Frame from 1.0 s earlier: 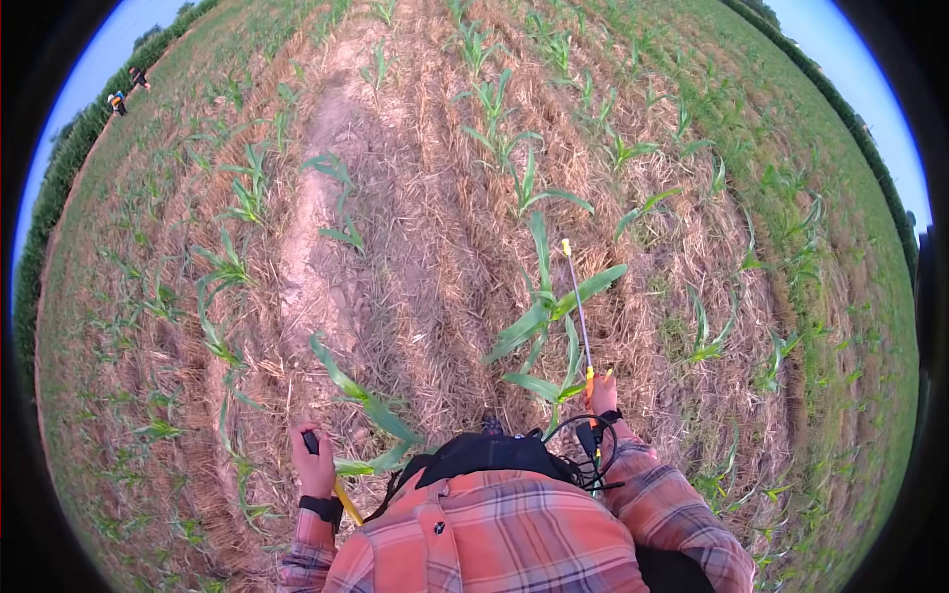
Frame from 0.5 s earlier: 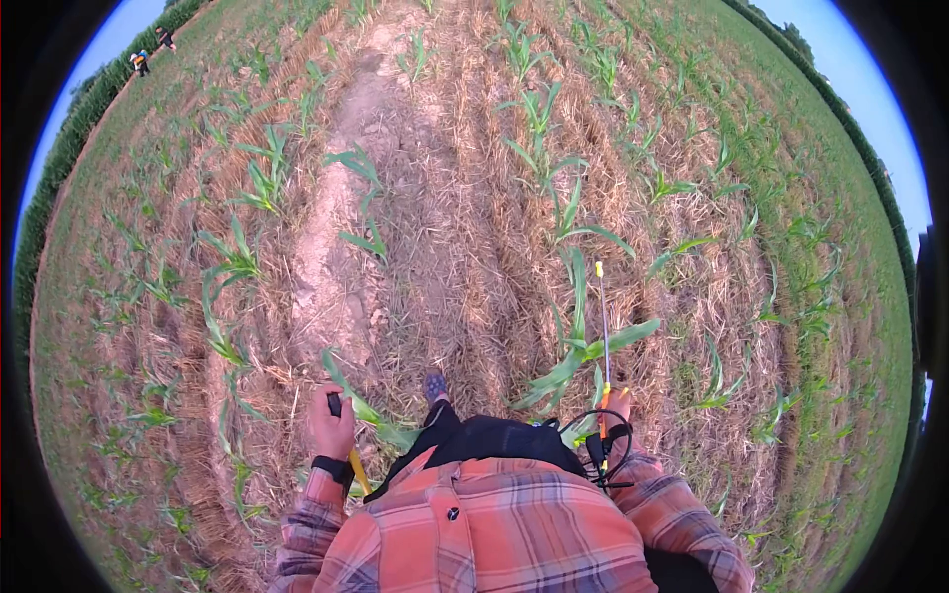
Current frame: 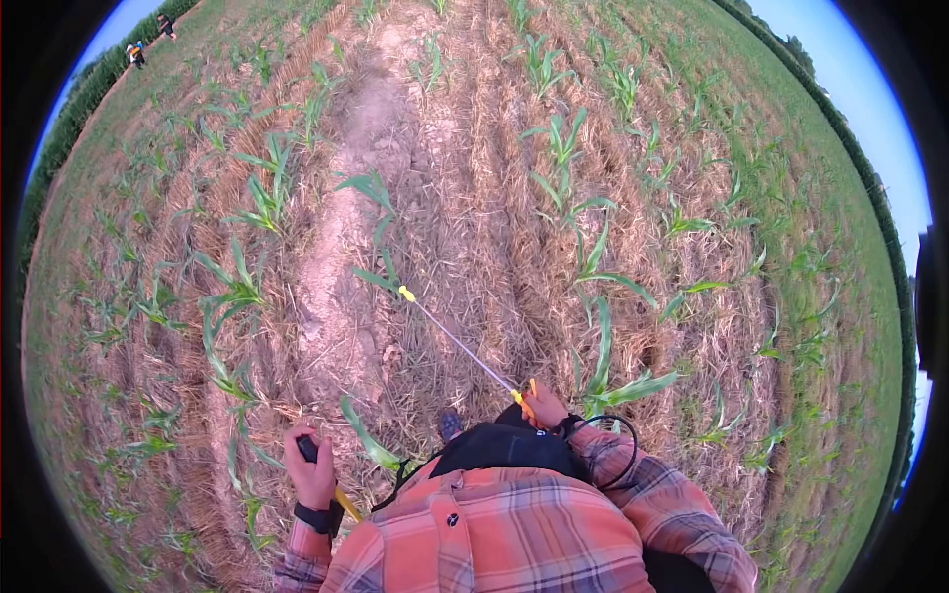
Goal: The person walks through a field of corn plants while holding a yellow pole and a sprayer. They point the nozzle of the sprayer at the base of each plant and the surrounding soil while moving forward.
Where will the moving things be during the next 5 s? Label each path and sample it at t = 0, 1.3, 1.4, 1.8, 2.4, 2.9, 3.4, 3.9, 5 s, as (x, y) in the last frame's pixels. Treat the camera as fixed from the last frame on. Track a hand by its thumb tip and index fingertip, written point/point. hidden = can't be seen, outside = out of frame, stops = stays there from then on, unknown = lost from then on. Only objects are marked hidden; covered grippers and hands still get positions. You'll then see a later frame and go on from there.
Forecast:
sprayer wand with yellow nozzle and orange handle: (470, 353) (616, 221) (594, 208) (480, 154) (514, 111) (584, 105) (555, 84) (467, 48) (561, 36)
yellow pump pole with black grip: (335, 491) (413, 214) (405, 209) (373, 160) (427, 87) (445, 52) (422, 32) (417, 19) outside
left hand: (325, 443)/(312, 435) (408, 182)/(404, 172) (404, 180)/(399, 171) (374, 141)/(368, 134) (425, 75)/(421, 70) (441, 44)/(437, 40) (421, 29)/(417, 24) (416, 17)/(412, 14) outside
right hand: (525, 395)/(528, 398) (625, 250)/(624, 257) (606, 238)/(608, 245) (525, 181)/(527, 188) (543, 133)/(545, 138) (593, 122)/(593, 128) (563, 96)/(566, 102) (497, 54)/(500, 59) (564, 44)/(563, 47)

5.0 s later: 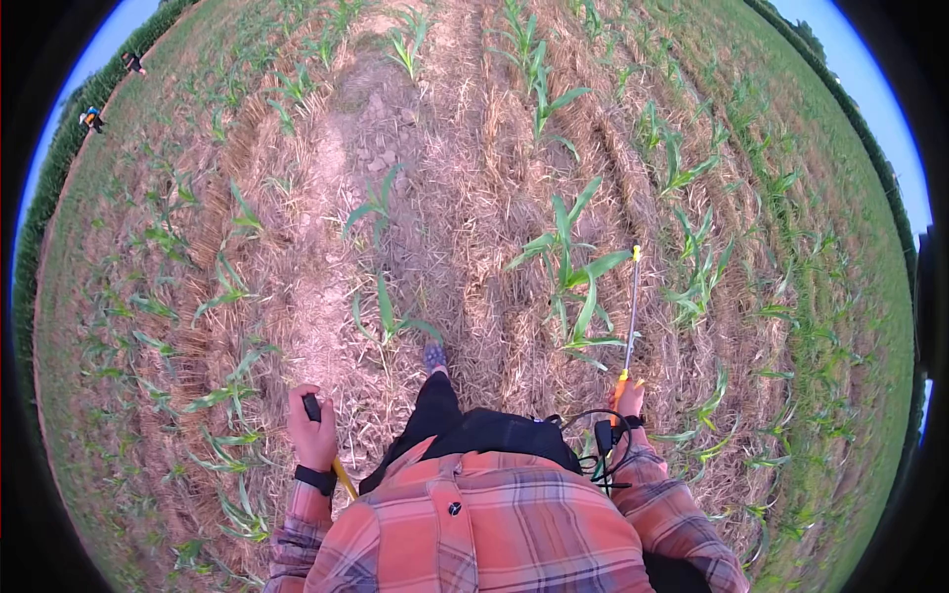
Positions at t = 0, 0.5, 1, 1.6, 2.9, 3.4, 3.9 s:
sprayer wand with yellow nozzle and orange handle: (632, 329) (493, 251) (424, 211) (587, 159) (429, 74) (520, 55) (552, 43)
yellow pump pole with black grip: (334, 458) (279, 336) (296, 250) (365, 129) (350, 45) (393, 14) (390, 4)
left hand: (325, 402)/(315, 393) (281, 290)/(273, 281) (296, 214)/(287, 206) (368, 108)/(361, 101) (350, 40)/(346, 36) (392, 10)/(389, 5) (392, 1)/outside
right hand: (631, 377)/(625, 385) (526, 294)/(529, 299) (477, 233)/(478, 238) (600, 189)/(598, 194) (465, 81)/(467, 87) (533, 67)/(533, 71) (552, 54)/(552, 58)

